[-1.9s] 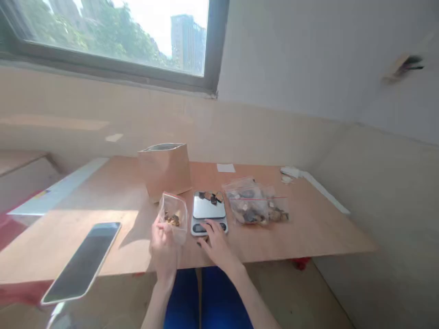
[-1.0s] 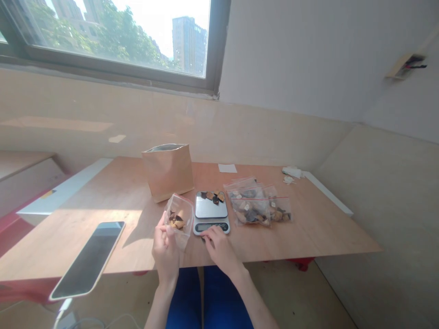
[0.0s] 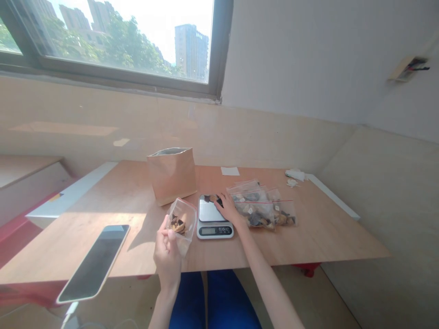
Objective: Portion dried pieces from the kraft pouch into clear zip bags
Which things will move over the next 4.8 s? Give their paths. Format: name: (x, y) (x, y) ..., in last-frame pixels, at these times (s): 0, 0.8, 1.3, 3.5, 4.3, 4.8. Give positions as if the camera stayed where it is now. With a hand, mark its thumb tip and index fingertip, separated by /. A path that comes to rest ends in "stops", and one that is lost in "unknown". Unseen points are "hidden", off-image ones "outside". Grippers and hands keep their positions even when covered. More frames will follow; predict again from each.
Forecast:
clear zip bag with red seal: (181, 225) (187, 226) (188, 225) (183, 232) (206, 242) (209, 244)
bunch of dark dried slices: (218, 200) (226, 201) (201, 219) hidden hidden hidden
left hand: (173, 230)/(175, 237) (179, 229)/(182, 236) (181, 230)/(183, 227) (166, 229)/(170, 235) (187, 231)/(189, 226) (187, 229)/(189, 226)
right hand: (216, 201)/(216, 194) (224, 197)/(219, 197) (193, 220)/(187, 223) (196, 216)/(194, 205) (223, 229)/(212, 229) (236, 227)/(227, 228)

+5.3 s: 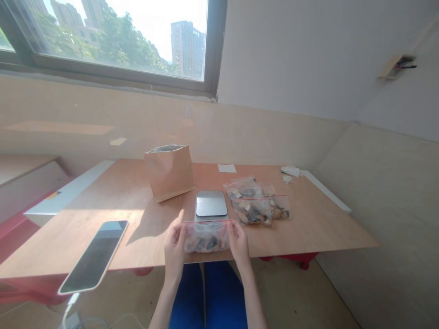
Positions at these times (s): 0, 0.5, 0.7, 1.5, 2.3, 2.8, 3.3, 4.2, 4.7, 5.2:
clear zip bag with red seal: (206, 238) (207, 237) (206, 238) (203, 239) (202, 242) (203, 242) (202, 245) (257, 225) stops
smartphone in light case: (95, 256) (95, 256) (95, 256) (95, 256) (95, 256) (95, 256) (95, 256) (101, 247) (102, 256) (102, 254)
left hand: (187, 226)/(189, 226) (190, 228)/(192, 226) (189, 228)/(191, 227) (193, 231)/(194, 229) (199, 237)/(201, 236) (200, 236)/(201, 234) (192, 231)/(197, 231) (125, 238)/(90, 246) (122, 248)/(85, 254) (120, 248)/(90, 252)
right hand: (228, 222)/(223, 225) (224, 224)/(221, 225) (223, 225)/(220, 225) (215, 227)/(214, 228) (207, 233)/(206, 235) (204, 232)/(202, 234) (210, 230)/(204, 235) (278, 209)/(268, 219) (276, 213)/(269, 222) (275, 214)/(268, 222)

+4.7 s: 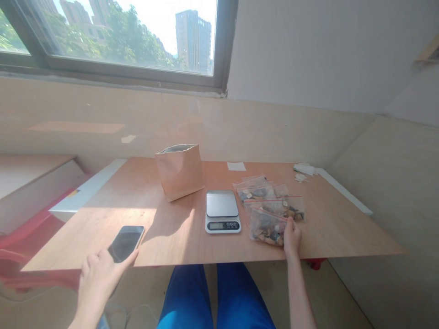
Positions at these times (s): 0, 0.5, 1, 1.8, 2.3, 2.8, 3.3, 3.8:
clear zip bag with red seal: (268, 227) (269, 227) (270, 227) (212, 229) (202, 238) (198, 247) (195, 231) (195, 238)
left hand: (138, 246)/(105, 250) (136, 246)/(109, 248) (137, 244)/(112, 244) (202, 219)/(210, 228) (203, 227)/(206, 235) (201, 231)/(204, 240) (176, 227)/(175, 244) (184, 223)/(202, 222)
right hand: (290, 215)/(281, 223) (289, 215)/(281, 223) (290, 215)/(282, 221) (231, 220)/(220, 223) (201, 221)/(204, 231) (200, 221)/(204, 233) (214, 214)/(220, 225) (207, 213)/(210, 227)

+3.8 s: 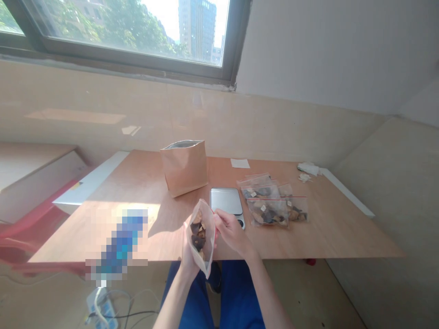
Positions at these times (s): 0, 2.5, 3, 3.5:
clear zip bag with red seal: (201, 237) (196, 221) (202, 219) (203, 219)
handful of brown dried pieces: hidden (199, 193) (189, 140) (188, 133)
left hand: (190, 221)/(206, 220) (197, 211)/(198, 205) (193, 208)/(202, 205) (195, 209)/(202, 207)
right hand: (215, 214)/(217, 227) (205, 181)/(202, 187) (189, 136)/(188, 139) (184, 128)/(186, 136)

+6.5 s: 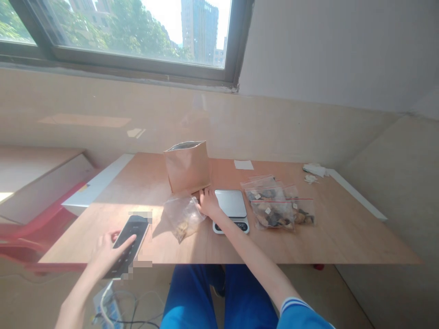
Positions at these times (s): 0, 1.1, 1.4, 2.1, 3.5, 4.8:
clear zip bag with red seal: (182, 218) (182, 218) (182, 218) (180, 213) (195, 219) (184, 213)
left hand: (133, 232)/(119, 231) (122, 247)/(119, 232) unknown
right hand: (196, 202)/(201, 190) (194, 203)/(195, 194) (194, 203)/(196, 195) (199, 205)/(195, 203) (186, 121)/(184, 132) (209, 212)/(202, 216)

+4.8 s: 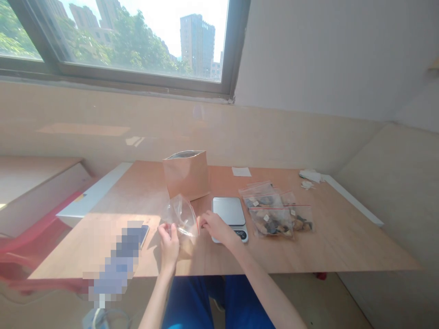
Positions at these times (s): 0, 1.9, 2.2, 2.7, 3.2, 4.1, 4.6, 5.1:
clear zip bag with red seal: (182, 222) (191, 224) (195, 225) (199, 229) (190, 232) (194, 234) stops
smartphone in light case: (121, 260) (121, 260) (121, 260) (121, 260) (121, 260) (123, 257) (127, 253) (176, 279)
handful of brown dried pieces: hidden hidden hidden (194, 228) (211, 181) hidden hidden hidden
left hand: (172, 224)/(169, 224) (184, 239)/(185, 217) (184, 241)/(185, 223) (188, 234)/(189, 224) (179, 237)/(176, 229) (145, 249)/(98, 254) (146, 250)/(115, 252) (172, 257)/(176, 251)

